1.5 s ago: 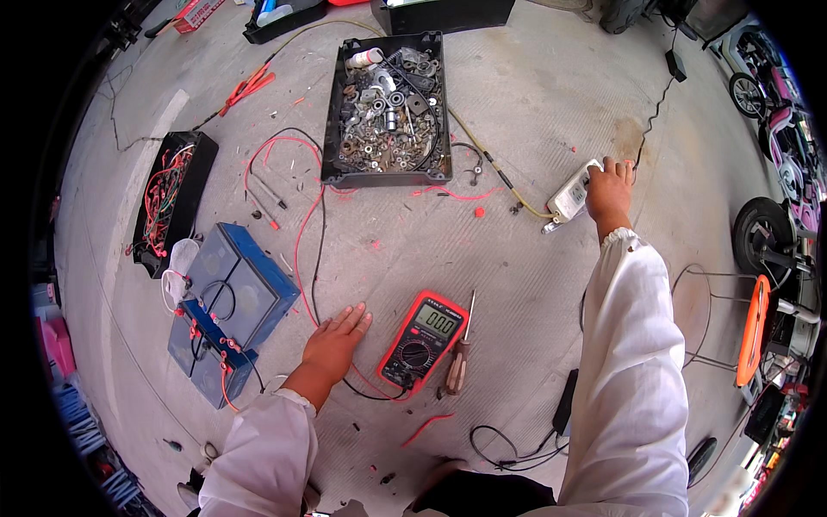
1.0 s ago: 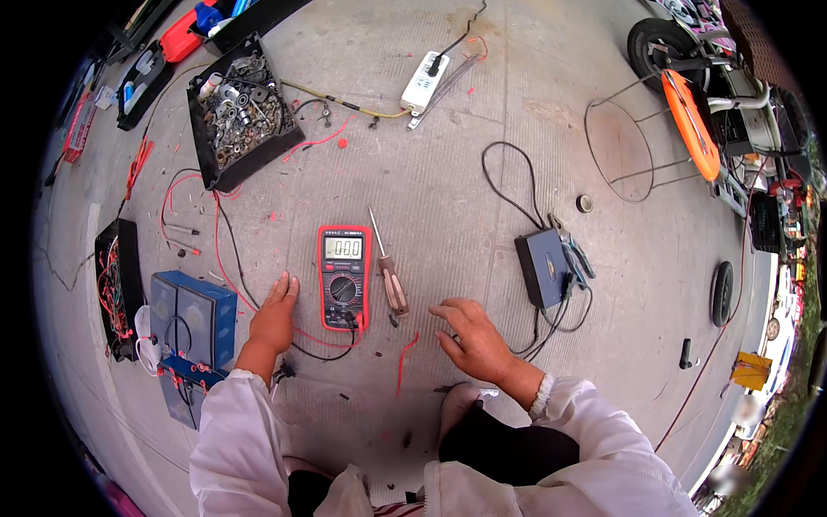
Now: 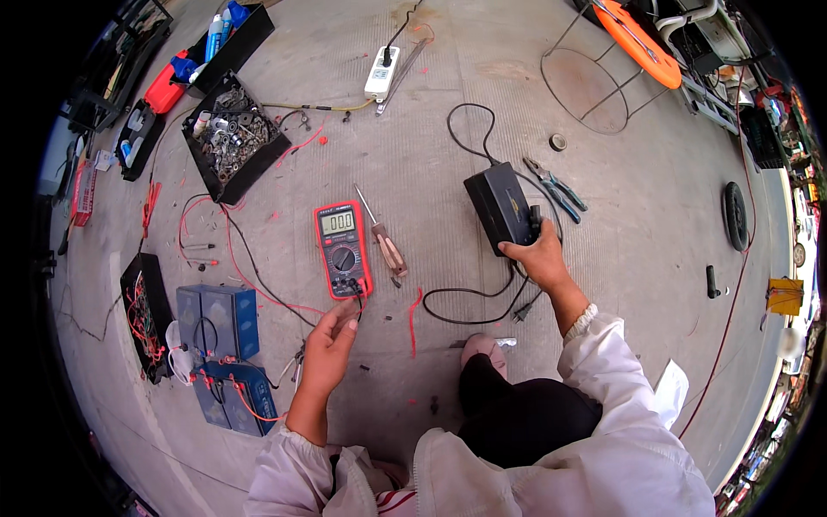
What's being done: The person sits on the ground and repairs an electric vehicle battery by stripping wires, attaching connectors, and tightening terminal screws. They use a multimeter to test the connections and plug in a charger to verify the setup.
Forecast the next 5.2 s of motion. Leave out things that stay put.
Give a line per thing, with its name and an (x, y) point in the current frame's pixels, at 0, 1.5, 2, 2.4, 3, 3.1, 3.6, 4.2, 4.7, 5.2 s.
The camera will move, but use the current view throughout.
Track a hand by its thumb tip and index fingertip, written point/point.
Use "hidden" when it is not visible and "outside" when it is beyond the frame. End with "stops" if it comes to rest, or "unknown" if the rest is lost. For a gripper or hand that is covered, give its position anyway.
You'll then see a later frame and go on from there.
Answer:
black battery charger with cords: (500, 207) (427, 315) (433, 309) (432, 311) (424, 312) (421, 313) (422, 311) (415, 304) (444, 319) (441, 318)
left hand: (355, 323)/(349, 299) (426, 313)/(408, 299) (433, 338)/(418, 317) (372, 374)/(385, 386) (333, 371)/(349, 374) (319, 359)/(333, 360) (379, 377)/(369, 354) (388, 385)/(378, 360) unknown
right hand: (499, 247)/(528, 223) (462, 320)/(468, 311) (446, 321)/(451, 327) (543, 307)/(535, 295) (503, 244)/(502, 228) (503, 234)/(501, 219) (482, 142)/(482, 130) (408, 60)/(405, 58) (403, 59)/(397, 59) (403, 58)/(398, 56)

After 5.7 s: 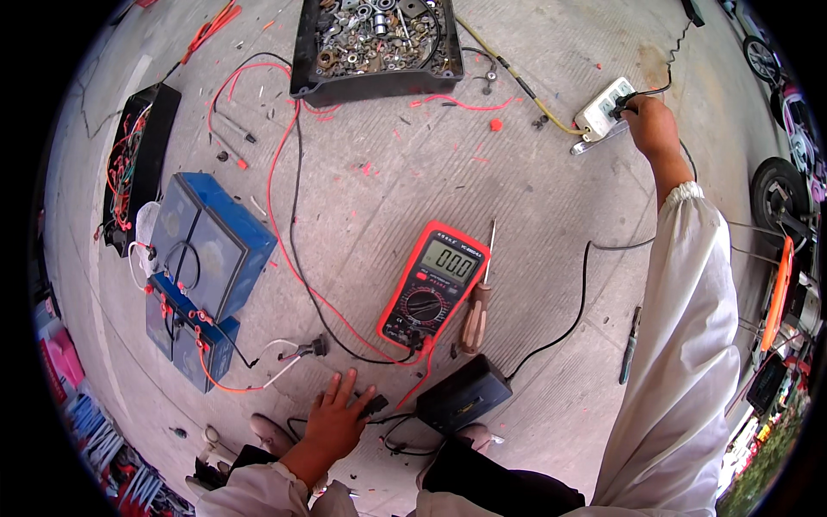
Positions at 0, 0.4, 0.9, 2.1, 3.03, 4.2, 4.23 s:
black battery charger with cords: (464, 394) (464, 394) (464, 393) (463, 395) (469, 377) (465, 431) (462, 431)
left hand: (367, 422)/(373, 391) (368, 422)/(373, 390) (365, 422)/(373, 392) (373, 416)/(375, 388) (366, 391)/(361, 398) (348, 400)/(351, 393) (340, 391)/(344, 387)
right hand: (628, 113)/(629, 108) (626, 110)/(630, 102) (626, 106)/(629, 99) (620, 109)/(622, 101) (417, 426)/(415, 417) (405, 452)/(406, 455) (398, 449)/(399, 452)

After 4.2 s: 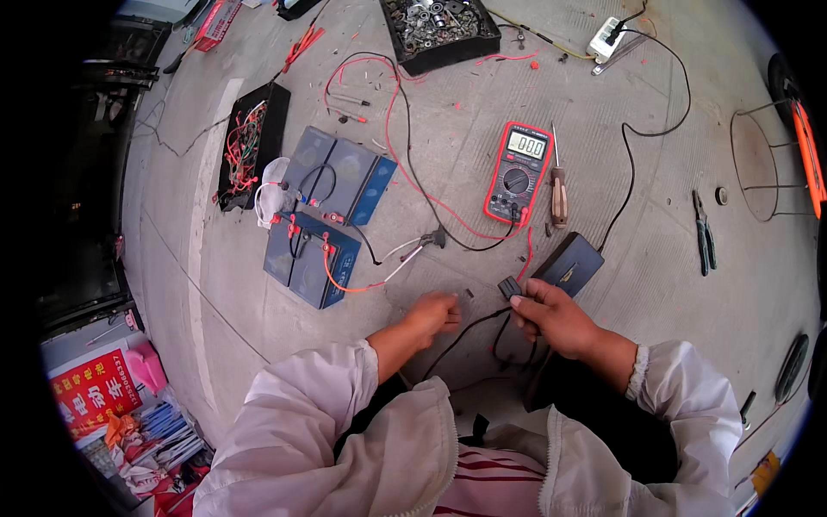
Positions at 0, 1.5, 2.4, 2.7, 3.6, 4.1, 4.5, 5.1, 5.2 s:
black battery charger with cords: (567, 268) hidden (551, 280) (539, 293) (546, 285) (556, 268) (553, 274) (566, 274) (563, 274)
black charging socket with battery leads: (437, 238) hidden (433, 240) (437, 232) (439, 238) (443, 253) (436, 263) (437, 306) (433, 313)
left hand: (455, 298)/(458, 300) (446, 225)/(457, 231) (412, 240)/(437, 232) (414, 231)/(443, 224) (441, 236)/(456, 233) (423, 245)/(449, 239) (427, 256)/(454, 253) (443, 299)/(448, 309) (440, 306)/(443, 313)
right hand: (514, 297)/(515, 308) (463, 291)/(446, 282) (504, 258)/(492, 251) (493, 258)/(479, 247) (473, 254)/(478, 251) (460, 264)/(468, 269) (458, 279)/(460, 270) (630, 223)/(621, 223) (621, 235)/(612, 235)

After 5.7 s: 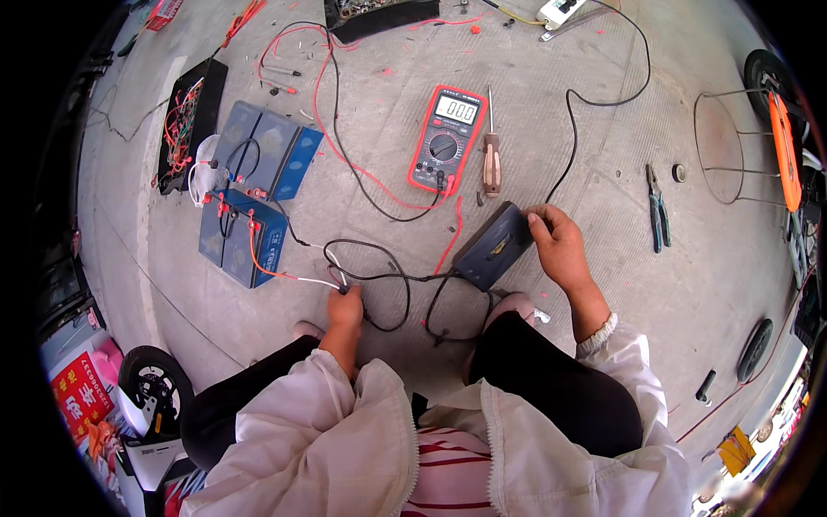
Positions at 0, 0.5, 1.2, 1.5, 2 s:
right hand: (532, 217)/(530, 215) (525, 221)/(523, 220) (522, 225)/(521, 221) (524, 225)/(522, 220) (515, 258)/(508, 217)

